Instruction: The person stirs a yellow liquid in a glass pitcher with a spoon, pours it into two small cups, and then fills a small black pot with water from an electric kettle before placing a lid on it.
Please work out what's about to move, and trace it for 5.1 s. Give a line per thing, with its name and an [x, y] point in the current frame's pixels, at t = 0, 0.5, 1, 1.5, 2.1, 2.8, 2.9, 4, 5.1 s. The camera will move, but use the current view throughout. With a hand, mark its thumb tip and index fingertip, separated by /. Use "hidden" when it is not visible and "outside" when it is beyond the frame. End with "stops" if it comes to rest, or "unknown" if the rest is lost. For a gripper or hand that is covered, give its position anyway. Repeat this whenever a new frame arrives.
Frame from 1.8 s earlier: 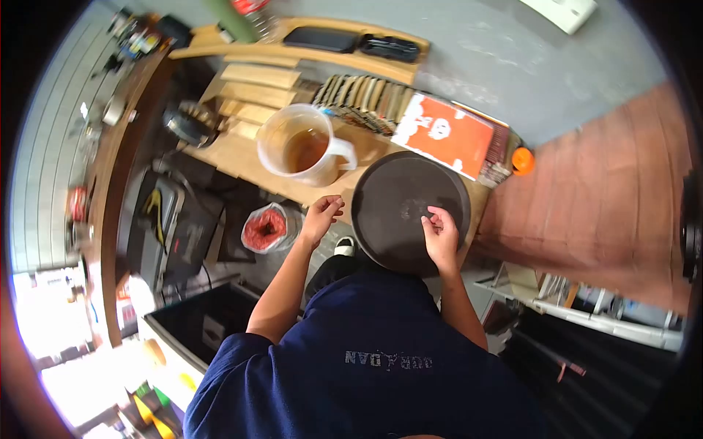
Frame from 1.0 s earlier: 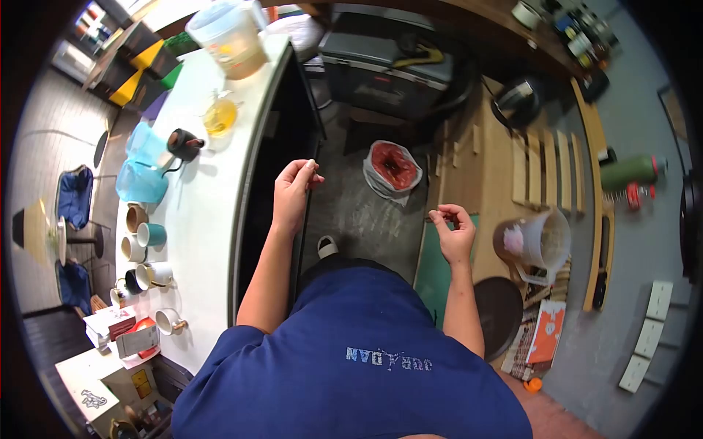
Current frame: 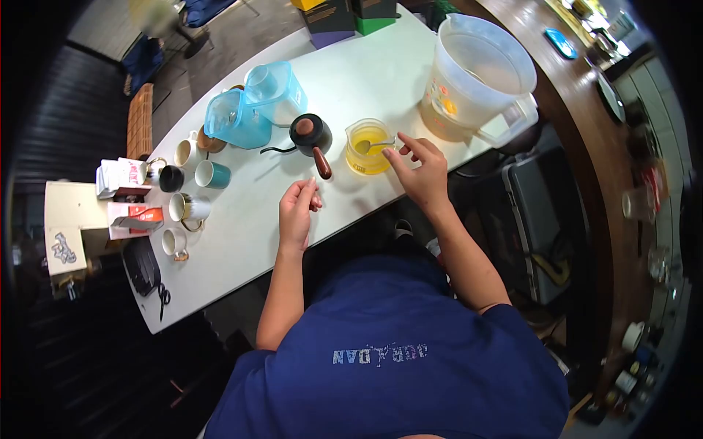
metal spoon: [376, 144] [369, 139] [365, 148] [362, 135] [378, 134] [386, 133] [387, 134] [389, 132] [361, 147]
small glass pitcher: [369, 147] [369, 147] [369, 147] [369, 147] [369, 147] [367, 149] [368, 148] [368, 150] [359, 162]
left hand: [311, 177]/[318, 187] [290, 177]/[296, 184] [281, 162]/[288, 168] [279, 162]/[285, 168] [330, 170]/[316, 175] [409, 175]/[404, 156] [410, 173]/[405, 154] [393, 168]/[399, 174] [342, 178]/[345, 193]
right hand: [391, 149]/[400, 132] [376, 135]/[376, 128] [372, 141]/[374, 136] [368, 131]/[369, 127] [394, 135]/[389, 126] [406, 136]/[400, 123] [408, 134]/[401, 124] [409, 134]/[406, 124] [374, 150]/[370, 141]

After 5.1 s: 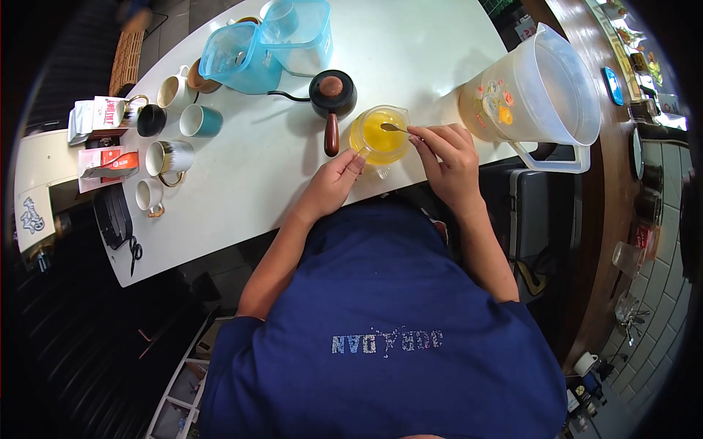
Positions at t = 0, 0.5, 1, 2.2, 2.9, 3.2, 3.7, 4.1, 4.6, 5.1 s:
metal spoon: [399, 130] [379, 139] [373, 136] [382, 144] [399, 130] [382, 139] [379, 135] [389, 130] [406, 145] [421, 151]
small glass pitcher: [380, 135] [379, 135] [379, 135] [380, 134] [381, 134] [380, 134] [379, 134] [382, 136] [392, 139] [397, 138]
left hand: [362, 155]/[360, 170] [362, 154]/[360, 170] [361, 155]/[361, 169] [360, 155]/[362, 168] [361, 155]/[361, 168] [361, 155]/[362, 168] [362, 156]/[361, 171] [366, 160]/[363, 169] [379, 169]/[374, 171] [386, 168]/[378, 171]
right hand: [414, 138]/[413, 127] [393, 140]/[393, 131] [387, 135]/[386, 128] [395, 142]/[392, 133] [414, 129]/[414, 122] [398, 139]/[396, 130] [395, 138]/[392, 129] [400, 138]/[399, 129] [419, 153]/[418, 144] [453, 146]/[444, 144]

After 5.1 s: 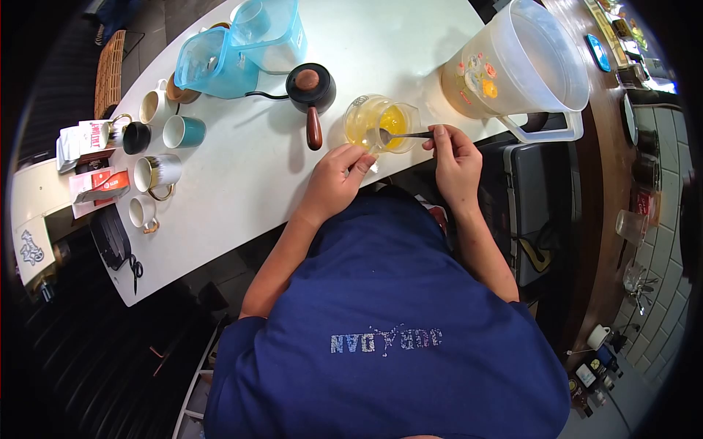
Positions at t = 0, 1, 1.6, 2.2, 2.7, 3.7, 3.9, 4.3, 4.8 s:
metal spoon: [406, 135] [419, 123] [439, 107] [427, 107] [422, 105] [421, 105] [421, 108] [413, 118] [413, 118]
left hand: [371, 155]/[364, 160] [350, 143]/[349, 159] [349, 146]/[353, 163] [349, 145]/[358, 156] [350, 145]/[353, 146] [344, 158]/[340, 151] [330, 161]/[329, 152] [260, 194]/[266, 187] [206, 213]/[211, 207]
right hand: [438, 125]/[429, 125] [454, 136]/[449, 127] [456, 133]/[456, 117] [438, 132]/[438, 116] [432, 128]/[430, 114] [430, 127]/[432, 113] [432, 127]/[434, 113] [400, 147]/[404, 137] [350, 151]/[353, 139]

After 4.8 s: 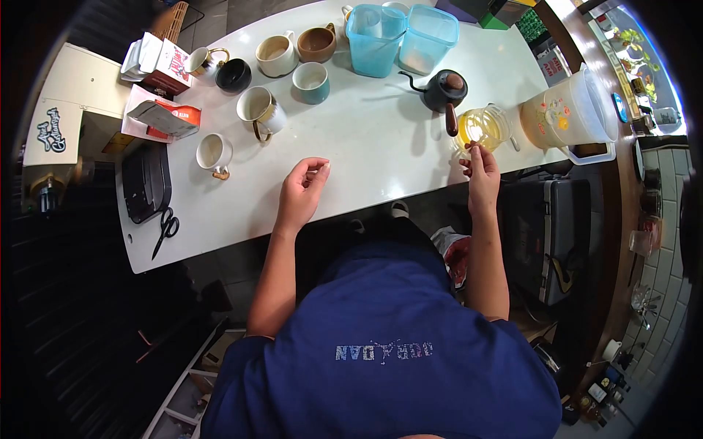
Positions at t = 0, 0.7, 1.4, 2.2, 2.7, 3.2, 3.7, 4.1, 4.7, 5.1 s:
small glass pitcher: [481, 130] [486, 132] [487, 135] [500, 123] [447, 106] [437, 98] [436, 99] [439, 103] stops
teal cup with white interior: [311, 82] [311, 82] [310, 82] [363, 102] [368, 112] [370, 108] [373, 110] [377, 114] [381, 122] [382, 123]
left hand: [327, 164]/[328, 162] [334, 97]/[290, 89] [333, 79]/[303, 75] [375, 123]/[354, 79] [378, 135]/[357, 85] [384, 130]/[361, 83] [386, 130]/[364, 86] [391, 134]/[369, 93] [394, 141]/[372, 103] [394, 141]/[374, 103]
right hand: [474, 145]/[470, 139] [494, 149]/[484, 144] [505, 154]/[495, 163] [550, 121]/[542, 143] [477, 66]/[499, 98] [444, 59]/[477, 83] [434, 60]/[468, 82] [436, 65]/[470, 87] [441, 69]/[472, 91] [443, 70]/[473, 93]

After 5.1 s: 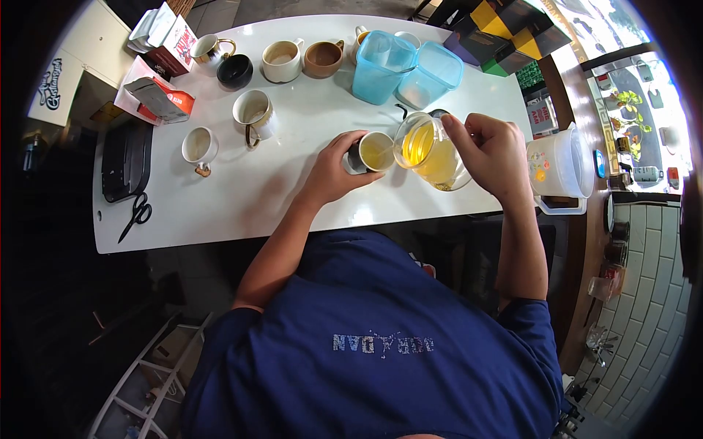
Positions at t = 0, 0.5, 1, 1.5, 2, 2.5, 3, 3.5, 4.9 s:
small glass pitcher: [433, 149] [432, 150] [433, 150] [434, 151] [434, 153] [432, 154] [429, 156] [436, 161] [478, 167]
teal cup with white interior: [372, 153] [374, 153] [376, 155] hidden hidden hidden [376, 157] [363, 143] [354, 110]
right hand: [445, 118]/[466, 143] [444, 119]/[467, 146] [444, 119]/[468, 146] [445, 119]/[469, 147] [445, 121]/[472, 147] [444, 120]/[471, 152] [444, 122]/[470, 154] [474, 139]/[474, 169] [525, 161]/[513, 184]

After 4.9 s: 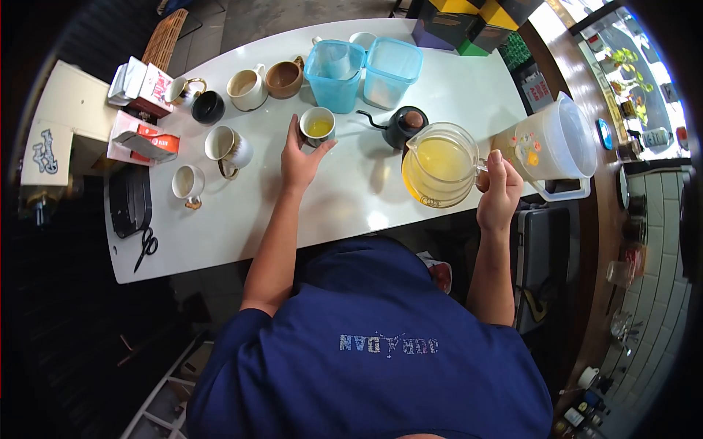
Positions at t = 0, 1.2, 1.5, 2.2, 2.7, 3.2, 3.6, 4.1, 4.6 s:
small glass pitcher: [442, 165] [368, 174] [385, 193] [504, 208] [533, 222] [532, 225] [510, 202] [494, 197] [507, 219]
blue plastic container with white powder: [391, 72] [391, 72] [391, 72] [396, 74] [472, 80] [485, 77] stops
blue plastic container with a utensil inside: [334, 76] [334, 76] [334, 76] [334, 76] [334, 76] [334, 76] [334, 76] [345, 77] [426, 69]
left hand: [332, 138]/[304, 114] [255, 168]/[249, 159] [278, 131]/[274, 119] [392, 79]/[411, 39] [475, 82]/[479, 44] [491, 89]/[490, 37] [378, 73]/[379, 28] [339, 89]/[361, 40] [438, 74]/[432, 31]
right hand: [495, 149]/[487, 177] [425, 147]/[418, 173] [445, 182]/[431, 208] [547, 214]/[533, 231] [567, 231]/[552, 248] [565, 233]/[551, 251] [548, 202]/[539, 220] [537, 196]/[524, 212] [546, 224]/[534, 241]

